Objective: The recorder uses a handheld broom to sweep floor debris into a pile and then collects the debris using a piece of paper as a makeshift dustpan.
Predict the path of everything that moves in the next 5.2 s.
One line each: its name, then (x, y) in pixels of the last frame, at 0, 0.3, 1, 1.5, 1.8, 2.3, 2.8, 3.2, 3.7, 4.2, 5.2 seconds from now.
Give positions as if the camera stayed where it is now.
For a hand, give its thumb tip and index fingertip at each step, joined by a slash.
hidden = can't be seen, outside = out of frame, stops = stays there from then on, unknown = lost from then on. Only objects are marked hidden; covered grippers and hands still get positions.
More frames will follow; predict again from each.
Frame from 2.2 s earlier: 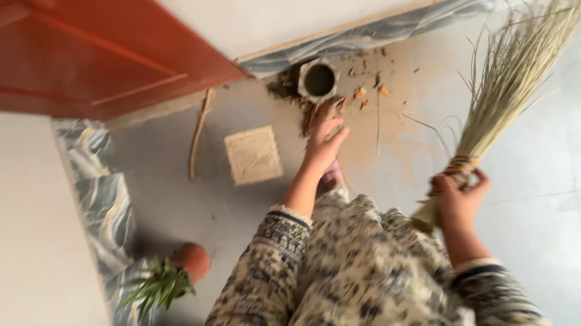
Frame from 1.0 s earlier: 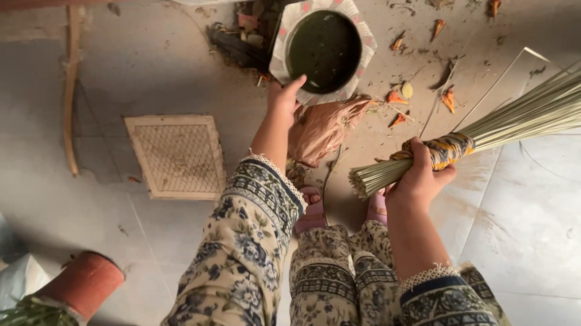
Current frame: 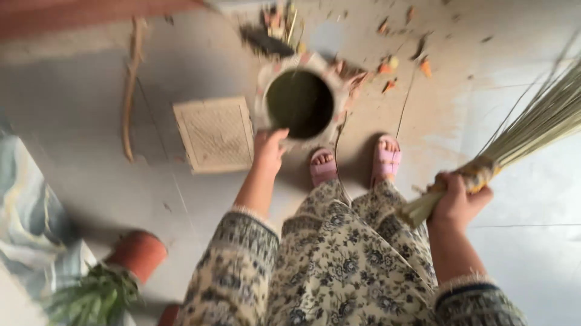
straw hand broom: (508, 152) (508, 223) (328, 283) (310, 281) (300, 280) (284, 278) outside outside outside outside outside
hexagonal patterned pot: (300, 101) (251, 147) (145, 231) (155, 211) (171, 199) (144, 216) stops
left hand: (286, 131)/(275, 126) (236, 172)/(226, 155) (143, 252)/(141, 240) (156, 229)/(152, 222) (173, 213)/(174, 212) (99, 260)/(62, 251) outside outside outside outside outside
right hand: (452, 176)/(477, 179) (441, 236)/(470, 240) (316, 280)/(318, 282) unknown

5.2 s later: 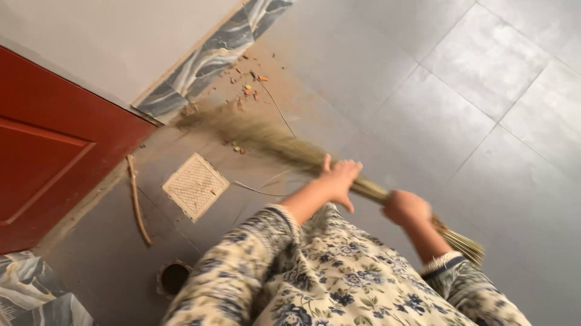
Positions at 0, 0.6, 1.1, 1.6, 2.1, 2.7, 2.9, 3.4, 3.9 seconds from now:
straw hand broom: (327, 170) (364, 134) (424, 39) outside (331, 8) (349, 46) (359, 92) (371, 172) (294, 35)
left hand: (350, 212)/(361, 161) (301, 138)/(289, 118) (313, 48)/(299, 43) (330, 37)/(309, 50) (367, 77)/(348, 97) (471, 106)/(449, 109) (491, 108)/(467, 110) unknown
right hand: (385, 210)/(392, 209) (384, 167)/(383, 166) (479, 67)/(486, 65) (417, 6)/(422, 8) outside (402, 11)/(385, 10) (405, 44)/(377, 51) (395, 148)/(371, 156) (320, 28)/(304, 28)

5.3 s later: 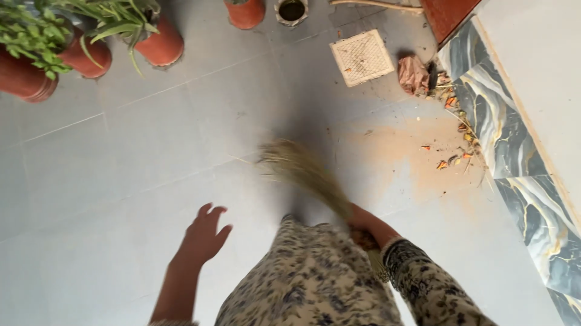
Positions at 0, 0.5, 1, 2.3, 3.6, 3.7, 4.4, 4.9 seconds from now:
straw hand broom: (327, 192) (374, 179) (292, 134) (338, 39) outside outside outside outside
left hand: (229, 227)/(223, 210) (219, 206)/(211, 186) (230, 168)/(225, 149) outside outside outside outside outside
right hand: (343, 218)/(345, 199) (374, 205)/(379, 183) (301, 158)/(307, 151) (332, 41)/(343, 48) outside outside outside outside

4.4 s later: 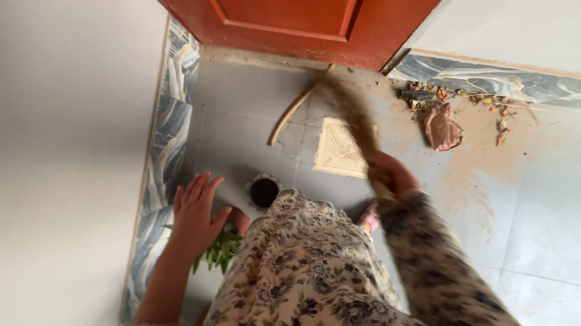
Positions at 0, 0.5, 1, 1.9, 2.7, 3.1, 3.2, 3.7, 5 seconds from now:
straw hand broom: (363, 138) (392, 157) (477, 174) (472, 189) (526, 176) (470, 193) (473, 183) (509, 223) (496, 241)
left hand: (230, 208)/(222, 179) (269, 174)/(264, 147) (295, 143)/(294, 115) (379, 77)/(393, 50) (415, 71)/(425, 47) (482, 138)/(478, 114) (478, 155)/(473, 132) (456, 277)/(453, 248) outside/(537, 319)
right hand: (380, 158)/(379, 161) (404, 178)/(402, 163) (477, 187)/(474, 179) (462, 226)/(478, 218) (518, 186)/(525, 181) (483, 218)/(478, 199) (481, 206)/(475, 191) (511, 249)/(513, 229) (530, 275)/(529, 252)

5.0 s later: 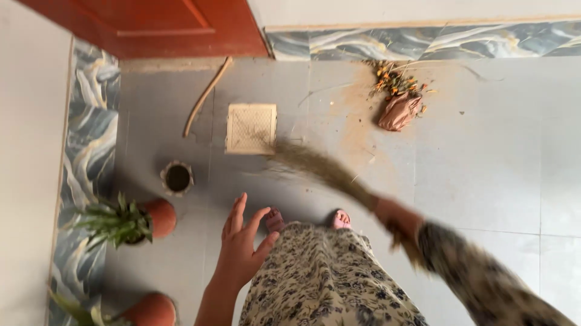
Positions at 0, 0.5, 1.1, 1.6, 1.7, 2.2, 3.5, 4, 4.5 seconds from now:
straw hand broom: (350, 186) (380, 227) (429, 206) (394, 197) (417, 181) (438, 203) (543, 147) (541, 168) (562, 177)
left hand: (273, 235)/(264, 212) (279, 284)/(265, 260) outside outside outside outside outside outside outside
right hand: (379, 211)/(382, 192) (401, 258)/(399, 230) (441, 236)/(436, 206) (419, 220)/(415, 204) (424, 208)/(419, 188) (474, 228)/(455, 205) (580, 162)/(550, 140) outside/(568, 164) outside/(575, 162)

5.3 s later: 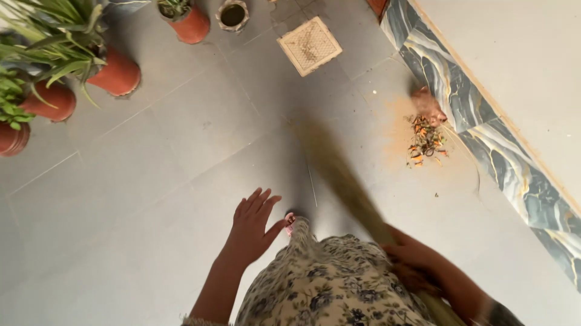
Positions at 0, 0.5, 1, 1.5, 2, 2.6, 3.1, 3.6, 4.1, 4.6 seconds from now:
straw hand broom: (365, 213) (387, 194) (368, 165) (430, 167) (347, 262) (330, 151) (253, 196) (294, 127) (319, 171) (394, 127)
left hand: (286, 220)/(278, 197) (275, 184)/(272, 163) (316, 132)/(319, 112) (406, 100)/(422, 84) (435, 80)/(465, 79) (367, 49)/(389, 54) (359, 75)/(379, 85) (331, 29)/(351, 36) (354, 13)/(375, 15) (432, 15)/(456, 14)
right hand: (380, 243)/(380, 223) (382, 217)/(394, 198) (366, 191)/(378, 172) (416, 186)/(437, 182) (325, 245)/(341, 270) (303, 143)/(316, 160) (241, 174)/(246, 198) (265, 115)/(285, 137) (272, 153)/(275, 191) (386, 119)/(407, 135)

